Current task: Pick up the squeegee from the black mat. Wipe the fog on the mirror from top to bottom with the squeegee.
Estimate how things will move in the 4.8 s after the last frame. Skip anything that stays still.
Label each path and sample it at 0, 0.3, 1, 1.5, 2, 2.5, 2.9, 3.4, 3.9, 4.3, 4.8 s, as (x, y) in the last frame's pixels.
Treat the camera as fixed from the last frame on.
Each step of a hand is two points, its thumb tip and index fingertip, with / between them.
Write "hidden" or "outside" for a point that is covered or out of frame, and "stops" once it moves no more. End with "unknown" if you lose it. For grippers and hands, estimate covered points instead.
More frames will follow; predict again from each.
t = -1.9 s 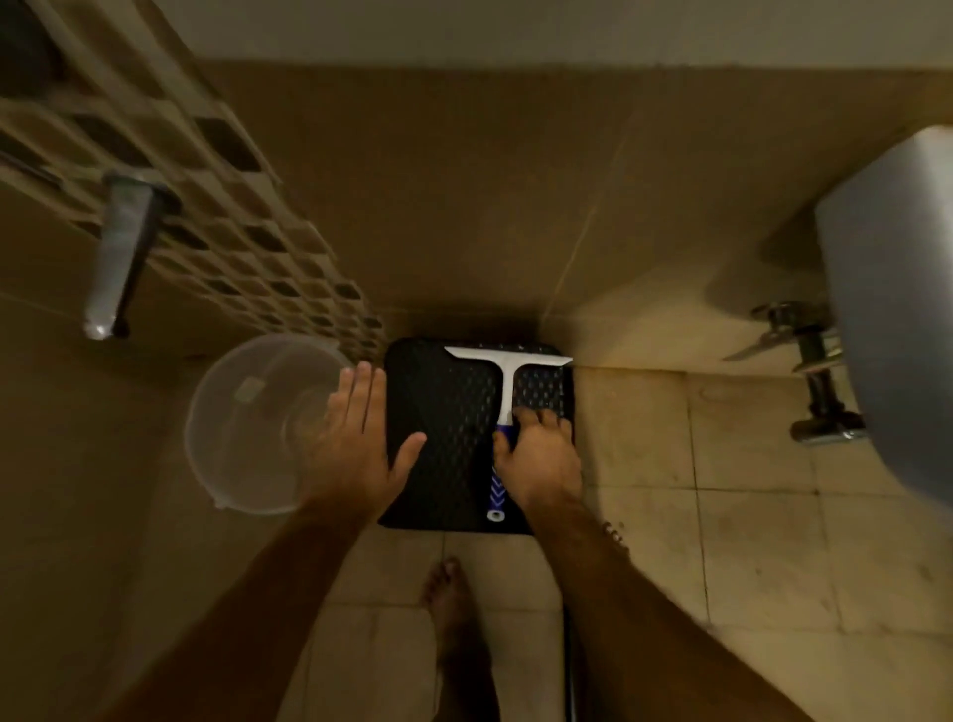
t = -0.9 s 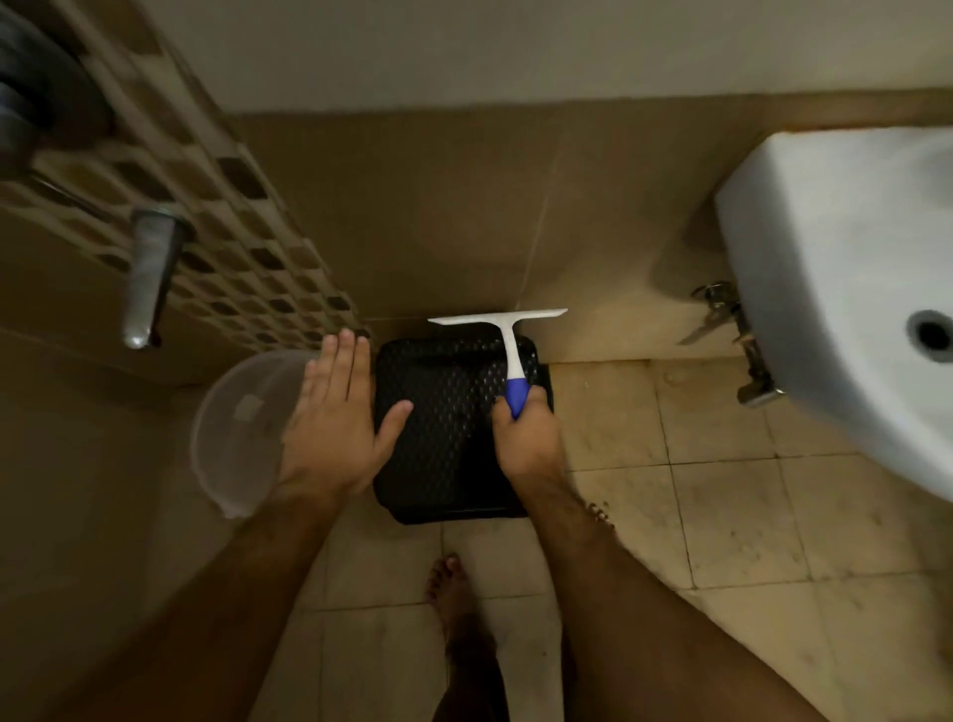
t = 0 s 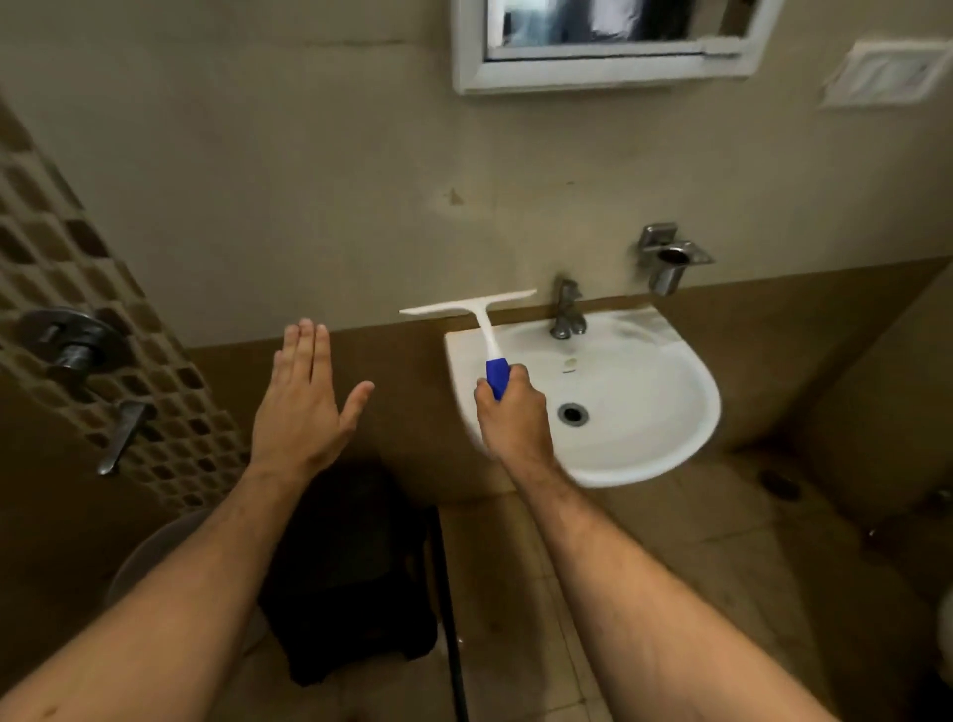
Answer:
white squeegee with blue handle: (488, 333) (592, 250) (661, 28) outside outside outside outside outside outside outside outside
left hand: (364, 380)/(311, 327) (430, 316)/(362, 251) (504, 117)/(434, 36) outside outside outside outside outside outside outside outside
right hand: (481, 377)/(501, 379) (582, 305)/(595, 316) (636, 89)/(648, 105) outside outside outside outside outside outside outside outside

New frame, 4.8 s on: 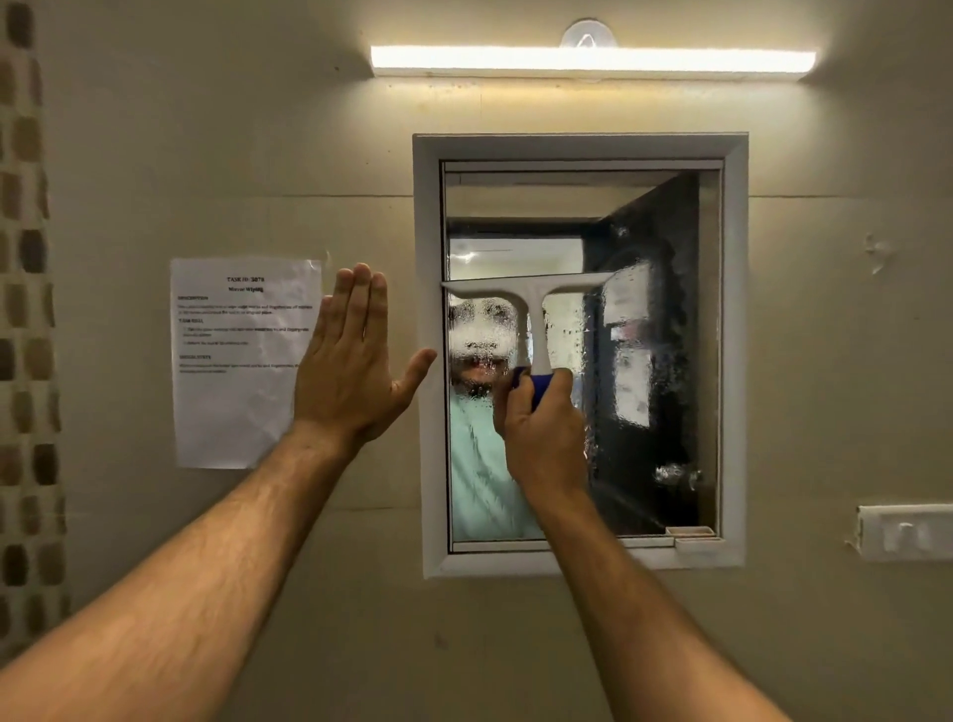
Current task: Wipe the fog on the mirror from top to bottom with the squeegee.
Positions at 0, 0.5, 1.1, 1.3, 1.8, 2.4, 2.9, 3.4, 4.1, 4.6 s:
white squeegee with blue handle: (538, 333) (537, 297) (536, 271) (536, 336) (536, 310) (535, 336) (540, 302) (539, 356) (537, 359) (537, 428)
left hand: (428, 348)/(372, 273) (425, 346)/(370, 273) (417, 335)/(361, 263) (422, 351)/(368, 279) (427, 360)/(374, 288) (420, 350)/(363, 278) (436, 352)/(378, 280) (428, 366)/(373, 293) (440, 371)/(382, 295) (439, 379)/(381, 303)
right hand: (523, 374)/(538, 376) (524, 338)/(534, 342) (523, 308)/(533, 314) (520, 376)/(534, 378) (521, 347)/(527, 358) (519, 376)/(531, 378) (526, 339)/(536, 349) (524, 395)/(535, 396) (520, 400)/(525, 405) (519, 471)/(527, 465)

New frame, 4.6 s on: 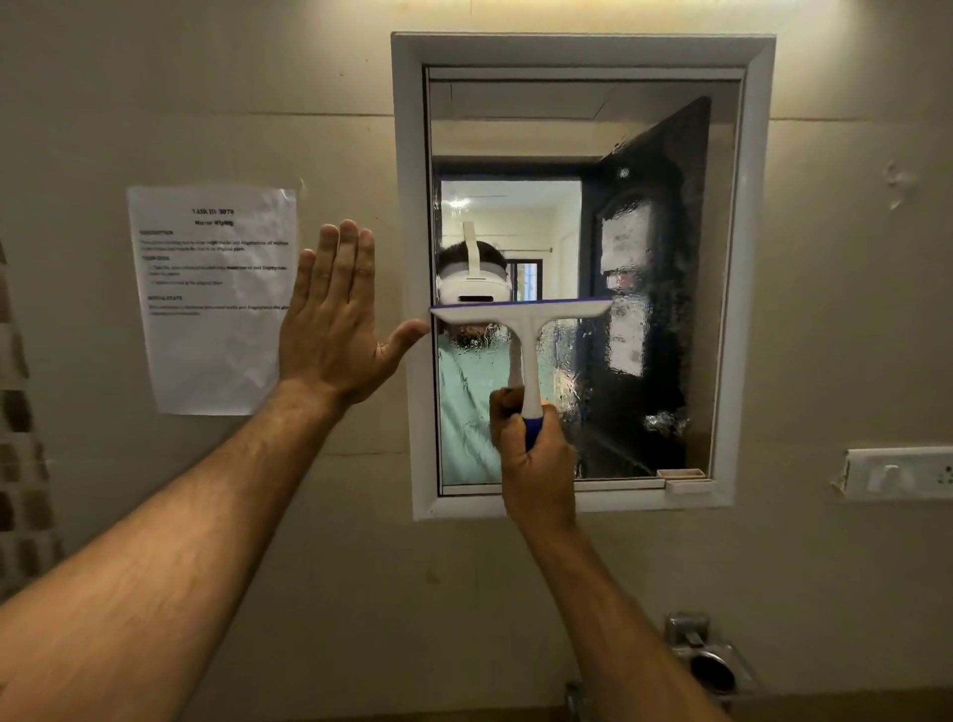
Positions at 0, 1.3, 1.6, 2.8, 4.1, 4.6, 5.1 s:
white squeegee with blue handle: (530, 371) (532, 378) (531, 346) (530, 355) (533, 396) (534, 367) (531, 398)
left hand: (425, 316)/(361, 234) (411, 329)/(346, 248) (416, 329)/(351, 248) (427, 356)/(366, 279) (415, 393)/(349, 311) (412, 377)/(346, 295) (397, 360)/(328, 275)
right hand: (510, 415)/(519, 409) (518, 417)/(524, 413) (517, 386)/(525, 388) (513, 396)/(518, 397) (522, 436)/(528, 424) (526, 405)/(526, 416) (516, 438)/(521, 429)

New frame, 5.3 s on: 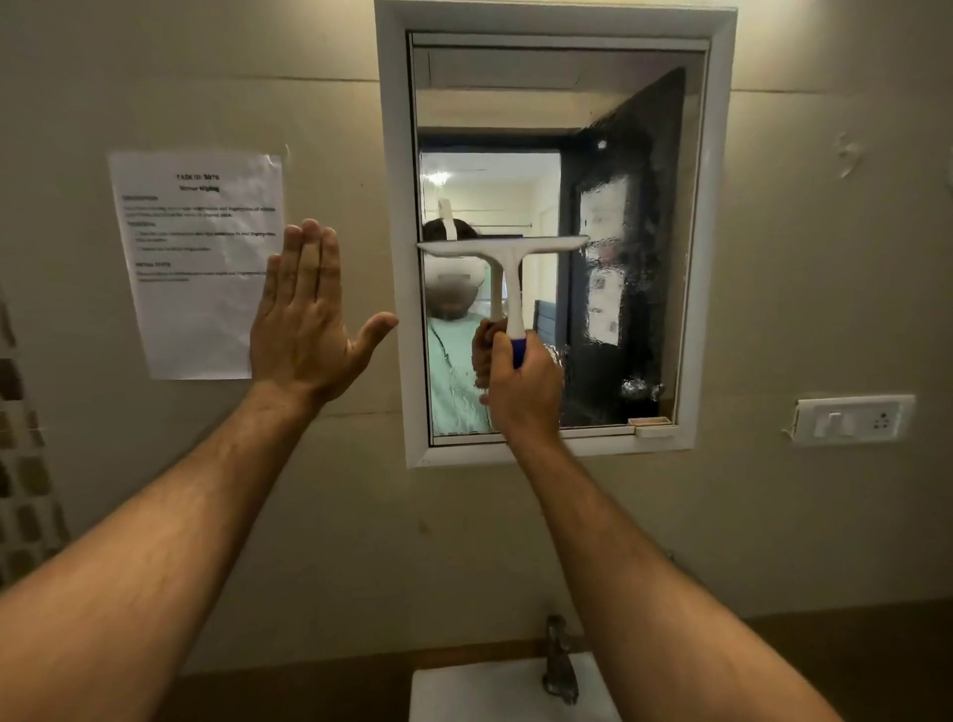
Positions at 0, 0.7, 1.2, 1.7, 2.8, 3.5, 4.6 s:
white squeegee with blue handle: (514, 298) (514, 342) (516, 424) (514, 454) (518, 449) (515, 491) (515, 439)
left hand: (393, 311)/(324, 234) (402, 344)/(342, 273) (400, 367)/(340, 296) (406, 378)/(349, 303) (431, 368)/(365, 282) (436, 397)/(379, 313) (423, 386)/(365, 306)
right hand: (501, 331)/(499, 343) (503, 375)/(503, 379) (504, 459)/(502, 475) (504, 489)/(501, 512) (511, 484)/(508, 508) (505, 520)/(502, 548) (504, 472)/(501, 493)

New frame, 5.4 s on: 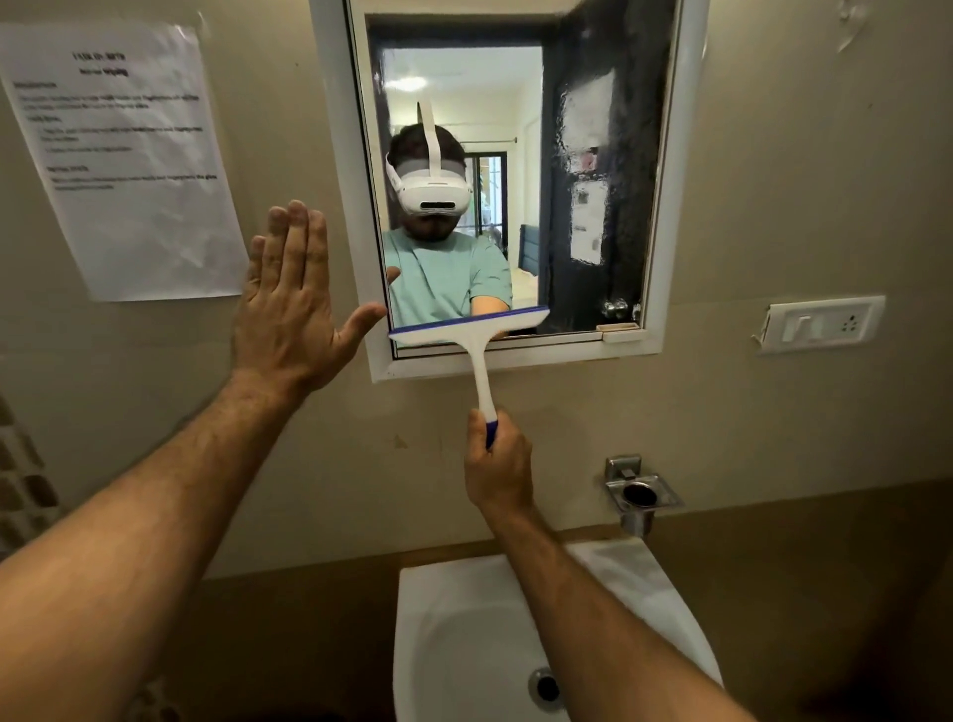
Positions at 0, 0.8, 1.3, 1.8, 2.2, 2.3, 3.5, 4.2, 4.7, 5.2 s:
white squeegee with blue handle: (481, 378) (501, 360) (514, 387) (515, 381) (514, 271) (516, 256) (513, 184) (509, 134) (508, 174) (511, 179)
left hand: (380, 299)/(311, 214) (416, 296)/(350, 208) (460, 297)/(393, 208) (428, 285)/(360, 199) (425, 284)/(359, 197) (427, 271)/(359, 185) (460, 228)/(391, 130) (460, 209)/(387, 108) (455, 226)/(378, 134) (444, 205)/(360, 113)
right hand: (475, 410)/(471, 430) (492, 390)/(489, 414) (507, 419)/(507, 445) (511, 414)/(512, 440) (508, 301)/(500, 304) (510, 285)/(502, 278) (510, 212)/(509, 219) (506, 164)/(506, 182) (501, 204)/(497, 218) (504, 209)/(503, 220)

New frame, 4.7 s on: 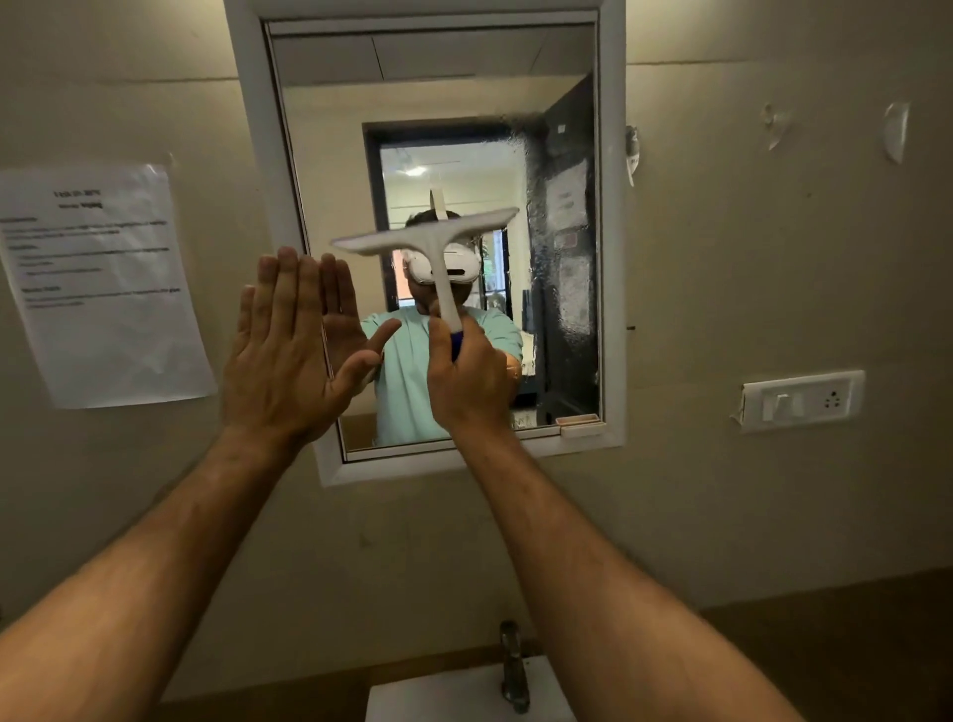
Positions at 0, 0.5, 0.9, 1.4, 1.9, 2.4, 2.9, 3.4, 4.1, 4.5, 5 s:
white squeegee with blue handle: (442, 286) (448, 288) (439, 173) (441, 172) (448, 213) (443, 189) (438, 117) (444, 138) (452, 157) (461, 206) (458, 186)
left hand: (377, 346)/(306, 261) (363, 328)/(288, 244) (376, 301)/(300, 211) (373, 288)/(296, 198) (353, 294)/(267, 204) (368, 275)/(279, 186) (365, 277)/(280, 186) (380, 280)/(298, 192) (392, 269)/(306, 184) (388, 275)/(302, 187) (391, 278)/(307, 189)
right hand: (433, 316)/(437, 324) (440, 318)/(446, 324) (448, 186)/(432, 216) (444, 182)/(430, 212) (445, 237)/(429, 281) (442, 207)/(430, 246) (441, 136)/(423, 166) (448, 154)/(428, 186) (454, 176)/(438, 204) (463, 230)/(448, 254) (460, 209)/(445, 237)

